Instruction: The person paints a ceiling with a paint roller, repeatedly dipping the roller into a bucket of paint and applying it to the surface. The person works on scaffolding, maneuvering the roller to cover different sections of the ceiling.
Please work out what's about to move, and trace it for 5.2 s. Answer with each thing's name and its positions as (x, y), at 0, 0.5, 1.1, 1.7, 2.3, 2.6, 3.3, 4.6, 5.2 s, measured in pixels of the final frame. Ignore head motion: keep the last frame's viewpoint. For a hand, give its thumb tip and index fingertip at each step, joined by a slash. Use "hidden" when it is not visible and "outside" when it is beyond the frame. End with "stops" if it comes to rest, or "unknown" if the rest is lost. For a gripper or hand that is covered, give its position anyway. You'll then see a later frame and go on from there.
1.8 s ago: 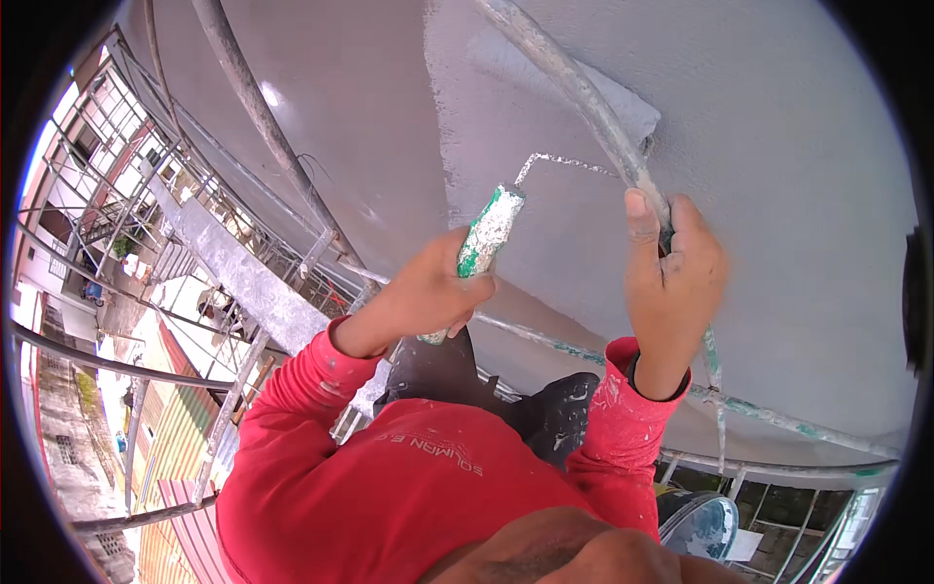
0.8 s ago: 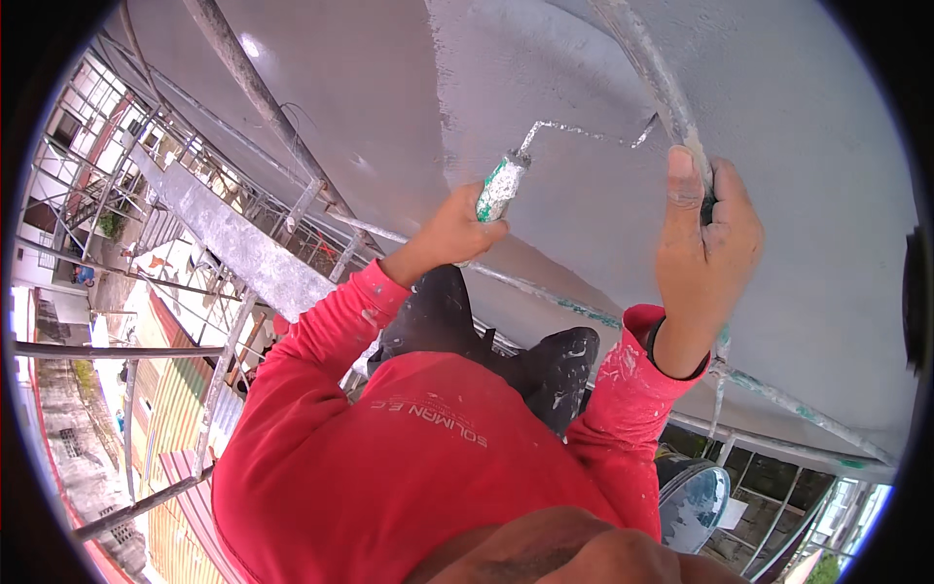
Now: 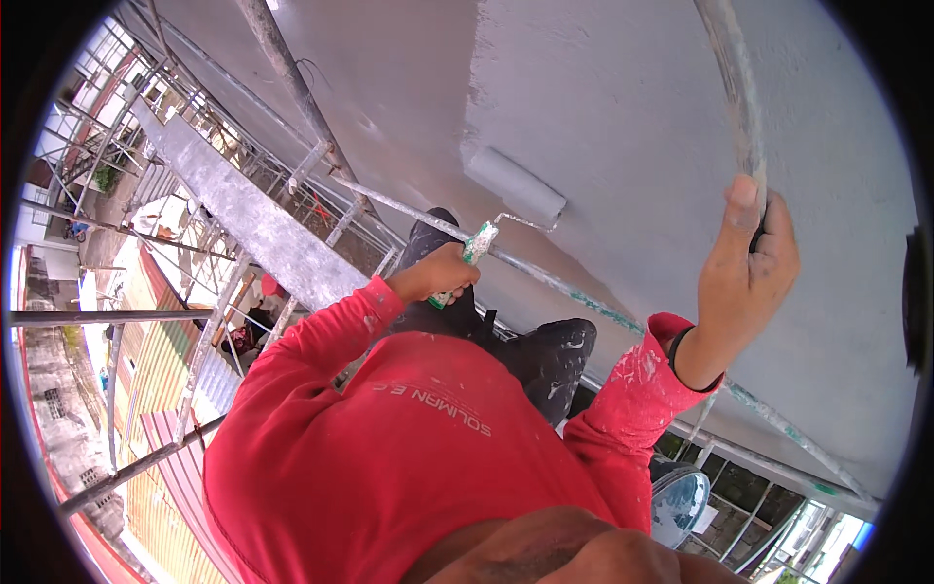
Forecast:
paint roller with green handle: (502, 216) (545, 91) (487, 164) (463, 203) (469, 162) (489, 85) outside (340, 63) outside
left hand: (476, 279)/(470, 277) (491, 194)/(489, 181) (452, 241)/(448, 237) (436, 246)/(428, 245) (434, 240)/(431, 235) (458, 198)/(435, 185) (539, 21)/(514, 6) (442, 155)/(425, 155) (454, 88)/(455, 120)
right hand: (738, 171)/(743, 218) (752, 176)/(742, 208) (762, 186)/(742, 210) (752, 176)/(744, 201) (744, 178)/(739, 206) (727, 175)/(729, 206) (729, 172)/(738, 235) (701, 172)/(714, 204) (716, 178)/(740, 176)

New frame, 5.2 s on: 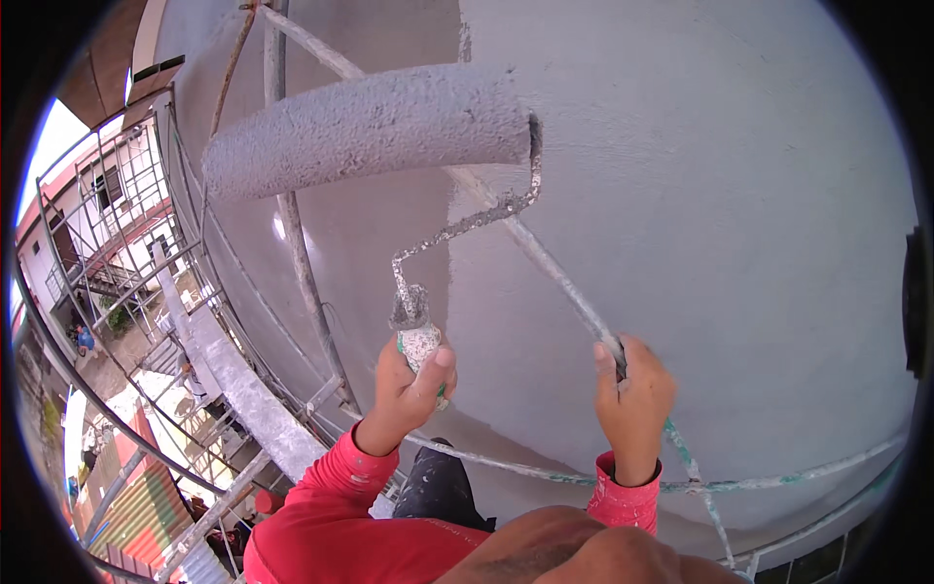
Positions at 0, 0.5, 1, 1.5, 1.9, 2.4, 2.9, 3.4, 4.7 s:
paint roller with green handle: (398, 260) (711, 180) (718, 146) (526, 50) outside outside (575, 18) (554, 59) outside
left hand: (441, 344)/(443, 360) (662, 333)/(631, 320) (386, 95)/(357, 98) (338, 56)/(364, 65) (338, 58)/(362, 66) (347, 57)/(371, 65) (349, 57)/(369, 65) (344, 57)/(368, 65) (364, 65)/(393, 54)
right hand: (597, 351)/(618, 340) (555, 378)/(636, 297) (632, 328)/(648, 289) (521, 113)/(514, 135) outside outside unknown

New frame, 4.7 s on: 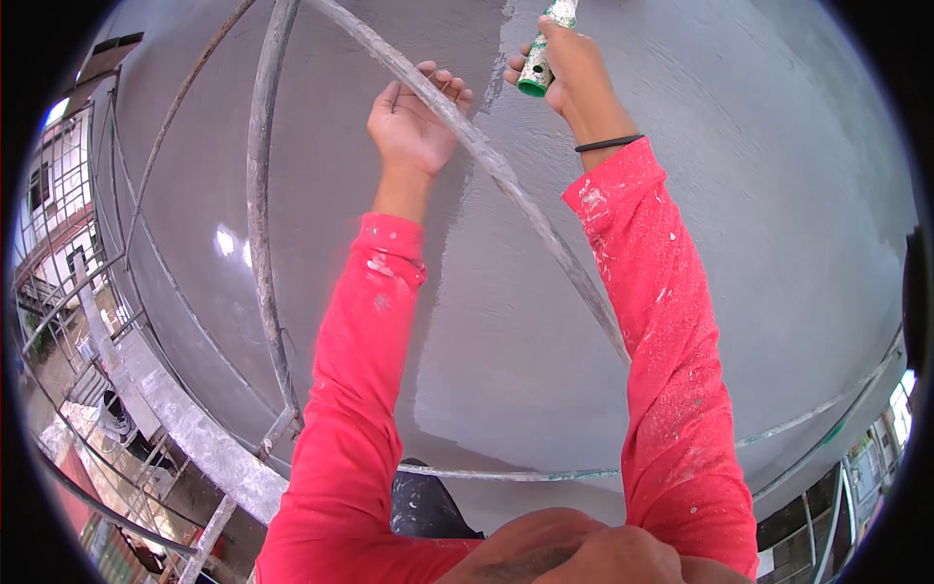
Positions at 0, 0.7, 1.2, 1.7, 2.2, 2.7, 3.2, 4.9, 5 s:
paint roller with green handle: (560, 15) (525, 72) (543, 29) (506, 12) (488, 1) (465, 59) (439, 204) (395, 435) (393, 425)
left hand: (396, 68)/(428, 64) (508, 69)/(513, 76) (533, 96)/(530, 123) (492, 70)/(494, 105) outside/(492, 4) (454, 91)/(458, 126) (420, 278)/(419, 317) (381, 488)/(371, 488) (377, 486)/(367, 484)
right hand: (539, 19)/(533, 34) (516, 30)/(515, 50) (542, 92)/(567, 105) (562, 280)/(574, 248) (555, 287)/(574, 249) (546, 290)/(571, 249) (549, 288)/(575, 247) (529, 294)/(573, 264) (532, 298)/(574, 272)

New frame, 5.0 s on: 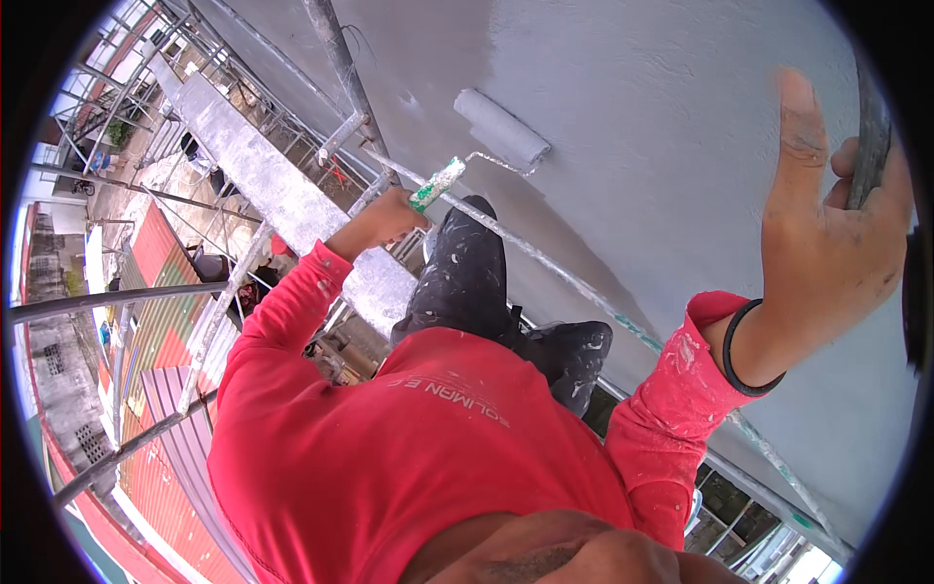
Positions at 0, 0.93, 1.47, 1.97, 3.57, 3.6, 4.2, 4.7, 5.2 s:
paint roller with green handle: (474, 155) (449, 154) (454, 153) (460, 165) (472, 174) (473, 172) outside outside (481, 122)
left hand: (427, 226)/(415, 220) (418, 193)/(403, 221) (422, 189)/(400, 217) (440, 193)/(414, 219) (440, 216)/(418, 229) (440, 214)/(417, 230) (434, 74)/(415, 125) (456, 36)/(440, 88) (443, 173)/(425, 205)
right hand: (768, 90)/(844, 121) (766, 107)/(831, 129) (753, 90)/(820, 110) (765, 93)/(832, 116) (772, 81)/(849, 104) (771, 79)/(851, 102) unknown

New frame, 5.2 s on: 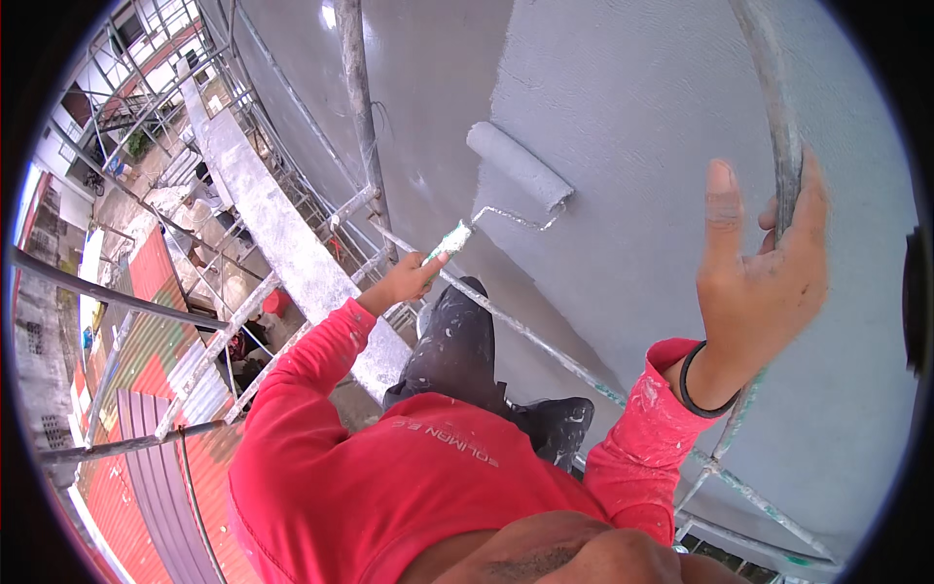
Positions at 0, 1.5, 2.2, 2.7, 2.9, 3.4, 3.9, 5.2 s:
paint roller with green handle: (486, 209) hidden outside (533, 161) (527, 165) outside hidden hidden

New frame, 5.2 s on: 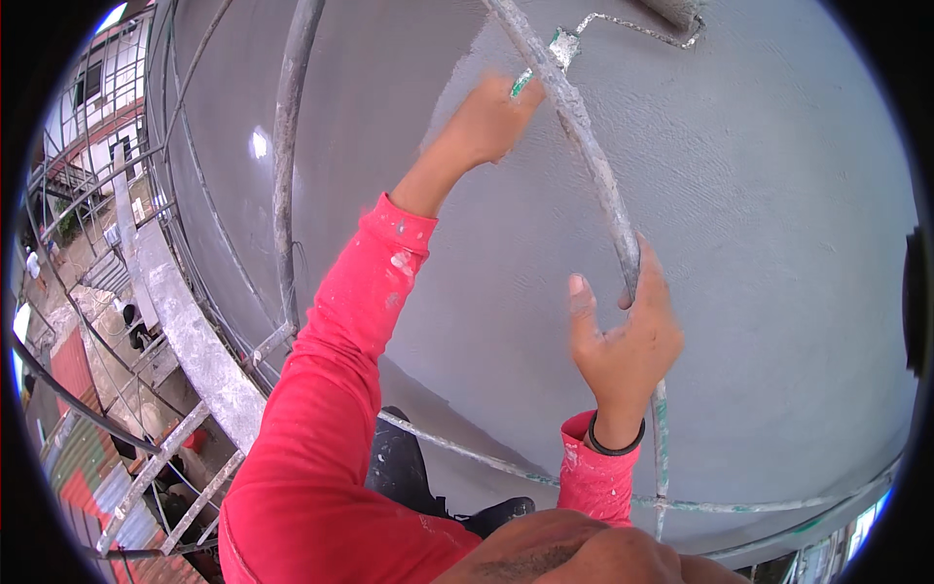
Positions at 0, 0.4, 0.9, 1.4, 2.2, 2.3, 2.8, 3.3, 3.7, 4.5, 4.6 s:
paint roller with green handle: (587, 20) (509, 181) (497, 193) (457, 263) (400, 379) (394, 386) (390, 386) (404, 311) (441, 162) (500, 65) (490, 107)
left hand: (548, 83)/(519, 126) (476, 251)/(454, 281) (462, 263)/(443, 293) (430, 322)/(414, 346) (377, 413)/(358, 434) (374, 415)/(352, 436) (372, 413)/(347, 433) (369, 360)/(353, 389) (396, 224)/(372, 269) (476, 104)/(449, 154) (446, 169)/(421, 217)

